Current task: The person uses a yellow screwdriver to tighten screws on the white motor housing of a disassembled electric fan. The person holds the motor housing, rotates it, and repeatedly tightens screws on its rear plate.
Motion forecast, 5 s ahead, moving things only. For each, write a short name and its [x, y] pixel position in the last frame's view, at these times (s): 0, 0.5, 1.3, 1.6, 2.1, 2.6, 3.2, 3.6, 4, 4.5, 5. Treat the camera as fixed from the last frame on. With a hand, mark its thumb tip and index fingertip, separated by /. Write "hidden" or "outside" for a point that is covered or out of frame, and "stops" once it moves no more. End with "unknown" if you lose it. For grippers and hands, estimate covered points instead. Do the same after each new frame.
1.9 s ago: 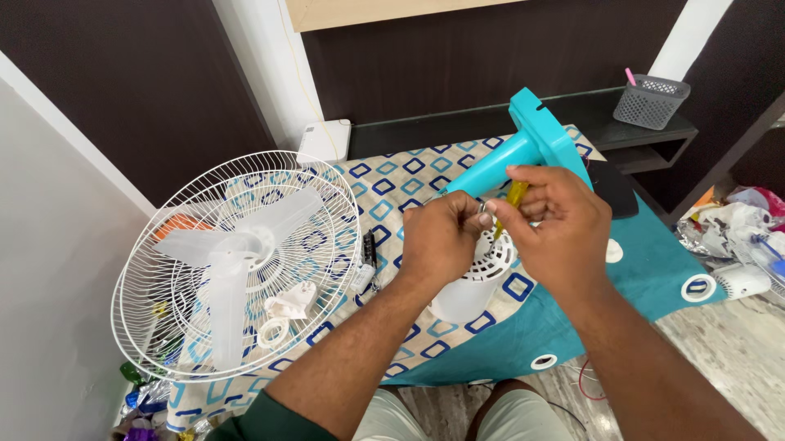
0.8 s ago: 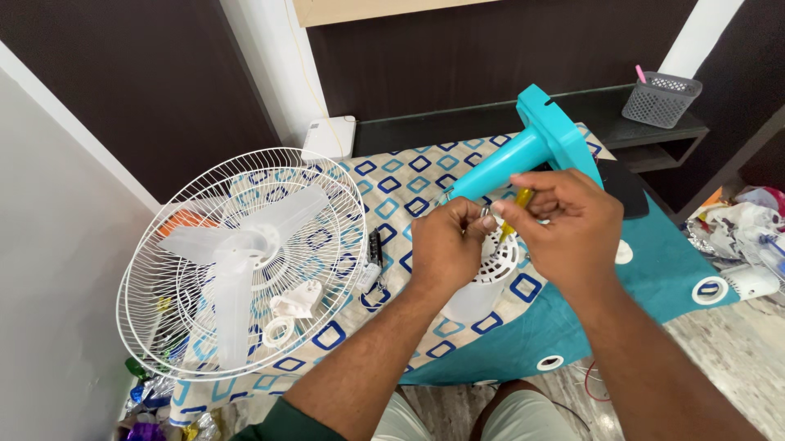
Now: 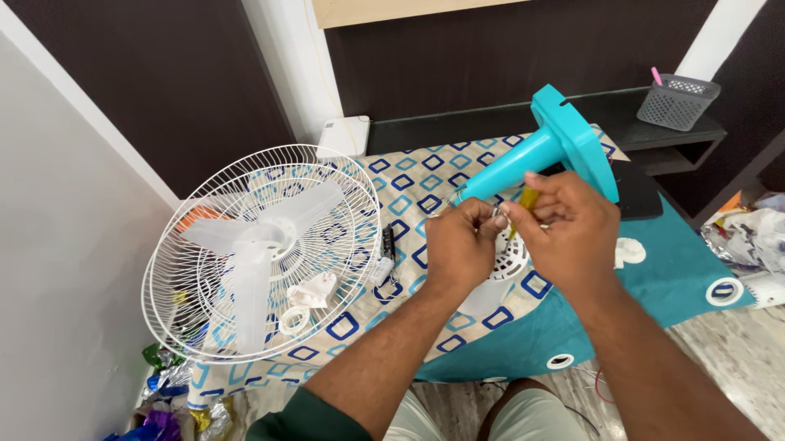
yellow screwdriver: [520, 217] [524, 222] [531, 215] [523, 218] [521, 218] [518, 215] [519, 214] [531, 218] [532, 218] [522, 224] [561, 228]
right hand: [506, 201]/[525, 180] [505, 209]/[537, 185] [515, 205]/[549, 172] [511, 210]/[538, 172] [506, 214]/[529, 172] [514, 213]/[531, 175] [501, 214]/[533, 182] [509, 213]/[552, 189] [510, 215]/[552, 189] [503, 227]/[539, 195] [556, 222]/[605, 205]

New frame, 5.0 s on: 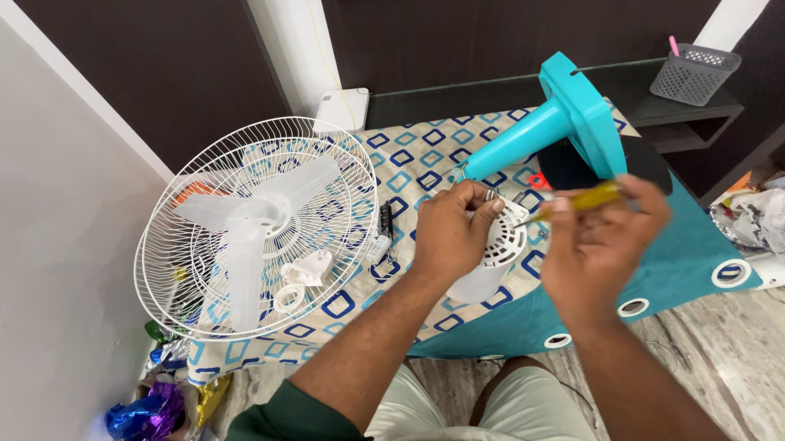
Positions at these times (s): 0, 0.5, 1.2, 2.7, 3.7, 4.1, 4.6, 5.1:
yellow screwdriver: [567, 205] [584, 251] [557, 211] [573, 222] stops
white fan motor housing: [489, 250] [489, 244] [480, 231] [486, 229] [463, 205] [477, 206] [475, 210] [476, 204]
left hand: [503, 201]/[490, 203] [491, 217]/[480, 201] [477, 242]/[461, 204] [518, 283]/[432, 196] [505, 226]/[435, 203] [482, 238]/[445, 186] [484, 248]/[466, 186] [497, 227]/[460, 191]
right hand: [562, 198]/[616, 180] [588, 240]/[617, 219] [551, 225]/[548, 214] [543, 229]/[547, 228] [547, 228]/[547, 225] stops

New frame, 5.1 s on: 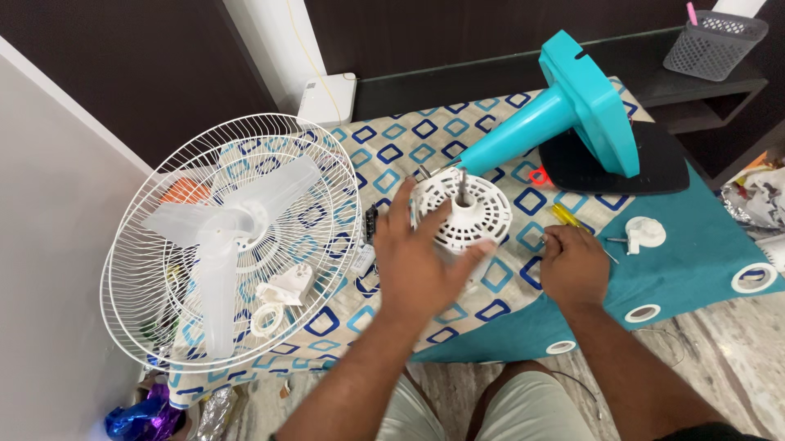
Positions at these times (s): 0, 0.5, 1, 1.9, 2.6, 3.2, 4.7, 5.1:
yellow screwdriver: [575, 224] [575, 224] [575, 224] [575, 224] [575, 224] [575, 224] [599, 254] [541, 281]
white fan motor housing: [462, 222] [469, 243] [477, 273] [479, 266] stops
left hand: [487, 248]/[444, 207] [477, 227]/[478, 226] [481, 273]/[484, 279] [485, 269]/[494, 270] [503, 274]/[499, 262] [492, 265]/[497, 261] [496, 264]/[495, 259] [500, 267]/[496, 262]
right hand: [549, 237]/[549, 234] [548, 238]/[550, 235] [548, 236]/[549, 234] [541, 226]/[520, 240] [552, 237]/[527, 247] [529, 262]/[528, 256] [601, 254]/[623, 237] [543, 281]/[562, 255]

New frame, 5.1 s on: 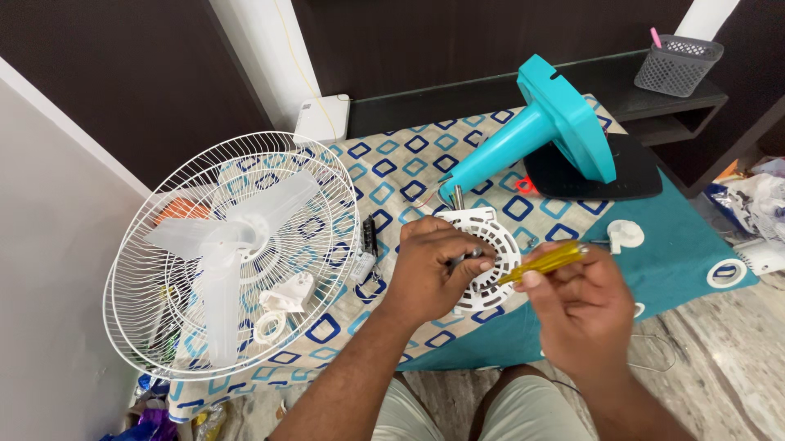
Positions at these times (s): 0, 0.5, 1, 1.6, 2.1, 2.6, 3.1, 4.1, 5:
yellow screwdriver: [530, 268] [588, 222] [556, 226] [555, 235] stops
left hand: [493, 264]/[489, 261] [479, 252]/[483, 247] [485, 238]/[482, 242] [487, 240]/[479, 242] [488, 244]/[479, 248] [489, 245]/[480, 248] [491, 246]/[482, 248] stops
right hand: [533, 276]/[549, 251] [594, 220]/[635, 198] [554, 237]/[562, 218] [526, 272]/[530, 270] [502, 284]/[499, 273] [482, 294]/[483, 286] [488, 295]/[484, 289] [491, 291]/[484, 282] [489, 300]/[493, 289]

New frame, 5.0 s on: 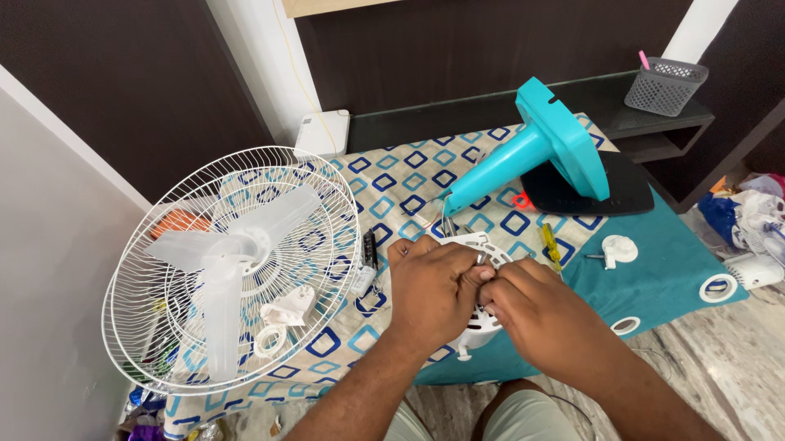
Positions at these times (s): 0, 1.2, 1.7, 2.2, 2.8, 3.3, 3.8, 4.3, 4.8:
right hand: [489, 314]/[493, 304] [498, 323]/[489, 313] [504, 320]/[486, 308] [496, 314]/[493, 295] [486, 313]/[508, 312] [481, 309]/[497, 318] [486, 308]/[490, 309] [503, 291]/[519, 281] [557, 262]/[571, 245]

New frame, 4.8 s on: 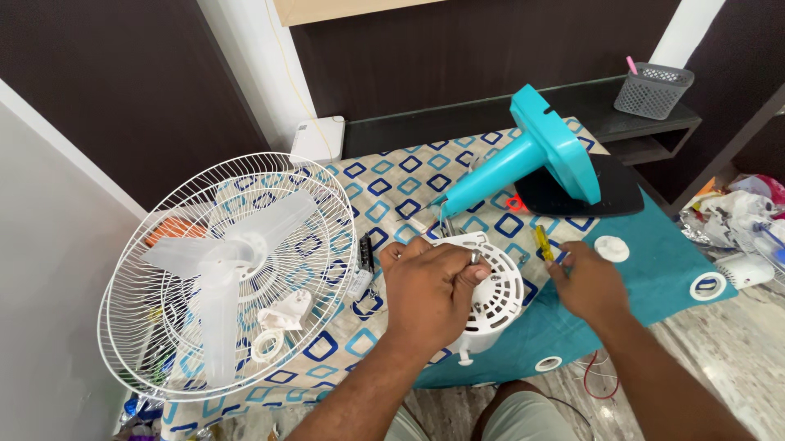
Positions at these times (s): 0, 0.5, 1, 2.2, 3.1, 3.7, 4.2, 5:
yellow screwdriver: [547, 252] [542, 248] hidden [476, 411] [480, 361] [491, 353] [499, 355] [498, 351]
white fan motor housing: [478, 290] [475, 290] [475, 300] [473, 303] [475, 299] [479, 302] stops
right hand: [551, 266]/[564, 249] [551, 263]/[554, 254] [569, 252]/[556, 233] [494, 272]/[530, 209] [482, 270]/[499, 228] [489, 258]/[507, 221] [485, 251]/[514, 219] [486, 256]/[504, 228]

